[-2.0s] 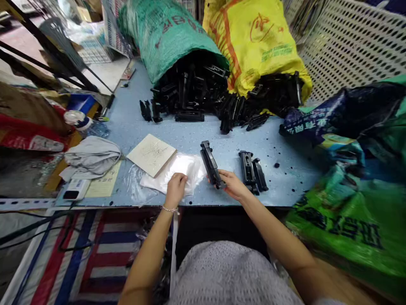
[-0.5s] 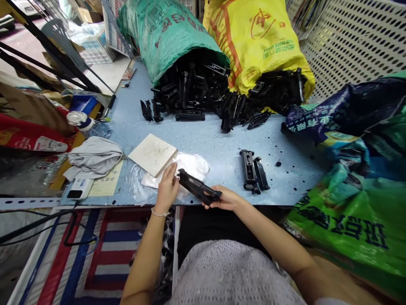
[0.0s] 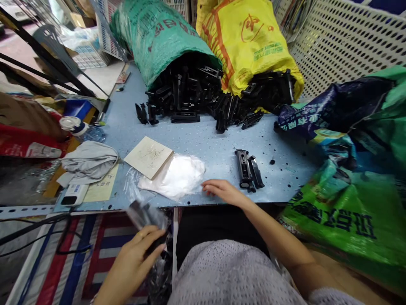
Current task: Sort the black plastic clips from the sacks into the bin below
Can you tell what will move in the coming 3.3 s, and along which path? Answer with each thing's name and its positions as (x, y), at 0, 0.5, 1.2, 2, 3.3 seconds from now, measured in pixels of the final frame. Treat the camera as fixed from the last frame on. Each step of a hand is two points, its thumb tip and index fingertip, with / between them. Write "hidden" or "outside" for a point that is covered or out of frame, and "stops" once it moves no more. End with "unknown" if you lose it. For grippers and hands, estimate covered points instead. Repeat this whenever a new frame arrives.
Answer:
black plastic clip: (242, 168) (221, 169) (200, 165) (201, 188) hidden
black plastic clip: (254, 173) (254, 173) (254, 173) (254, 173) (246, 169)
left hand: (162, 239)/(168, 226) (187, 222)/(184, 228) (186, 176)/(184, 176) (177, 184)/(183, 171) (179, 225)/(178, 228)
right hand: (208, 188)/(201, 188) (233, 163)/(223, 158) (203, 172)/(199, 173) (206, 188)/(203, 182) (248, 174)/(244, 172)

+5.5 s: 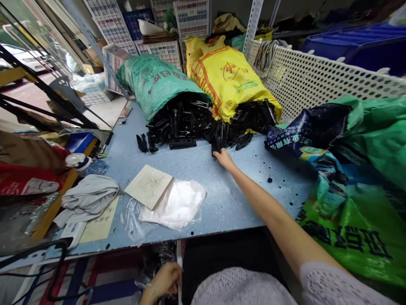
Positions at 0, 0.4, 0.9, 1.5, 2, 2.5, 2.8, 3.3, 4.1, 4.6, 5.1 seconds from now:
black plastic clip: (216, 142) (207, 191) (218, 188) (234, 202) (233, 203) (233, 204) (231, 205) (226, 199) (222, 206) (220, 198) (212, 198)
right hand: (215, 153)/(218, 154) (217, 204)/(215, 202) (221, 178)/(225, 193) (238, 198)/(243, 215) (237, 198)/(238, 217) (240, 200)/(243, 220) (236, 210)/(241, 217) (232, 200)/(233, 206) (221, 198)/(224, 198) (220, 191)/(223, 197) (217, 216)/(217, 212)

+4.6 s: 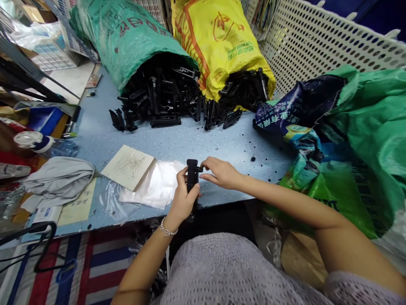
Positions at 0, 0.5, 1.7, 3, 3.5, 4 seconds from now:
black plastic clip: (192, 180) (184, 180) (242, 168) stops
black plastic clip: hidden hidden (215, 137) (206, 184) (208, 183) (213, 180)
black plastic clip: hidden hidden hidden (224, 105) (193, 155) hidden
left hand: (198, 185)/(189, 169) (190, 174)/(181, 165) (196, 153)/(196, 149) (202, 174)/(195, 166) (186, 147)/(194, 142) unknown
right hand: (200, 172)/(204, 177) (196, 196)/(198, 192) (214, 144)/(217, 134) (219, 113)/(224, 113) (208, 169)/(205, 178) (195, 168)/(199, 174)

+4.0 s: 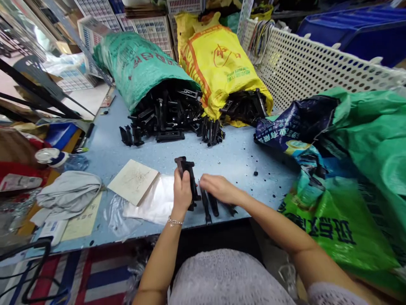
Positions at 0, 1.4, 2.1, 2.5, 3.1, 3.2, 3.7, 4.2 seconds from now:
black plastic clip: (231, 208) (231, 208) (231, 208) (231, 208) (231, 208) (231, 208) (231, 208) (240, 180)
black plastic clip: hidden (194, 181) (196, 192) (202, 199) (204, 183) stops
black plastic clip: hidden (216, 131) (216, 132) (207, 146) (189, 177) (189, 181) (184, 187) (199, 187)
right hand: (197, 184)/(201, 189) (201, 160)/(203, 171) (222, 139)/(225, 135) (221, 138)/(224, 137) (201, 178)/(203, 184) (203, 176)/(205, 178) (195, 206)/(199, 208) (237, 191)/(245, 178)

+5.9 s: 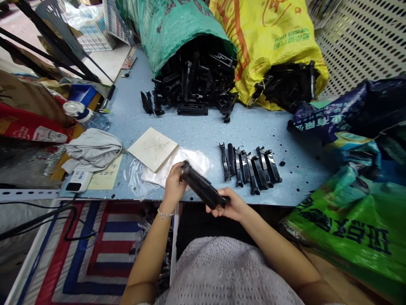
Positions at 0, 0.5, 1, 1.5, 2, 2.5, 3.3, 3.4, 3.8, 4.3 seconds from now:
black plastic clip: (242, 167) (242, 167) (242, 167) (242, 167) (242, 167) (242, 167) (242, 167) (242, 167) (242, 167) (228, 171)
black plastic clip: (228, 161) (228, 161) (218, 165) (212, 163) (201, 162) (189, 160) (189, 177) (188, 166) (168, 225) hidden
black plastic clip: (203, 186) (175, 198) hidden hidden hidden hidden hidden hidden hidden hidden
clear plastic bag: (187, 174) (173, 194) hidden hidden hidden hidden hidden hidden hidden hidden
clear plastic bag: hidden hidden hidden (191, 171) (186, 171) (179, 175) (183, 176) (186, 166) (170, 223) hidden
left hand: (182, 177)/(185, 163) (181, 228)/(190, 208) (176, 233)/(175, 233) (185, 175)/(183, 178) (181, 173)/(177, 176) (173, 172)/(168, 175) (175, 184)/(178, 165) (185, 192)/(191, 173) (157, 230)/(164, 214) (180, 219)/(178, 220)
right hand: (216, 189)/(207, 197) (201, 207)/(191, 194) (225, 163)/(216, 157) (215, 172)/(209, 170) (208, 168)/(201, 168) (190, 168)/(188, 167) (194, 186)/(195, 164) (193, 181)/(198, 163) (212, 191)/(203, 181) (234, 175)/(233, 173)

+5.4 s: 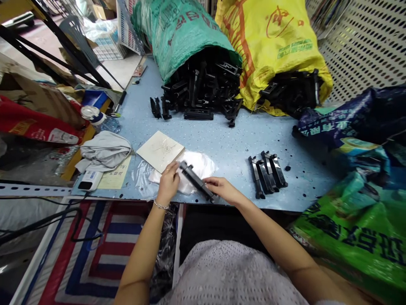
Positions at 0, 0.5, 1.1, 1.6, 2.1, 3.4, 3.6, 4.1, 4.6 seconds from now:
black plastic clip: (275, 169) (275, 169) (275, 169) (275, 169) (275, 169) (262, 170) (234, 167) (193, 166) (196, 186)
black plastic clip: (261, 176) (261, 176) (248, 177) (216, 166) (204, 167) hidden hidden hidden hidden
black plastic clip: (197, 181) (176, 215) hidden hidden hidden hidden hidden hidden hidden
clear plastic bag: (185, 174) (170, 206) hidden hidden hidden hidden hidden hidden hidden
clear plastic bag: hidden hidden hidden hidden hidden hidden (196, 172) (190, 179) (183, 176)
left hand: (176, 175)/(181, 164) (178, 226)/(190, 209) (184, 215)/(182, 220) (187, 173)/(182, 173) (173, 175)/(179, 170) unknown
right hand: (204, 184)/(200, 181) (201, 207)/(195, 203) (255, 183)/(254, 175) (213, 175)/(209, 173) (202, 176)/(200, 174) (265, 177)/(262, 173) (237, 176)/(233, 171) (199, 173)/(196, 172) (203, 193)/(198, 177)

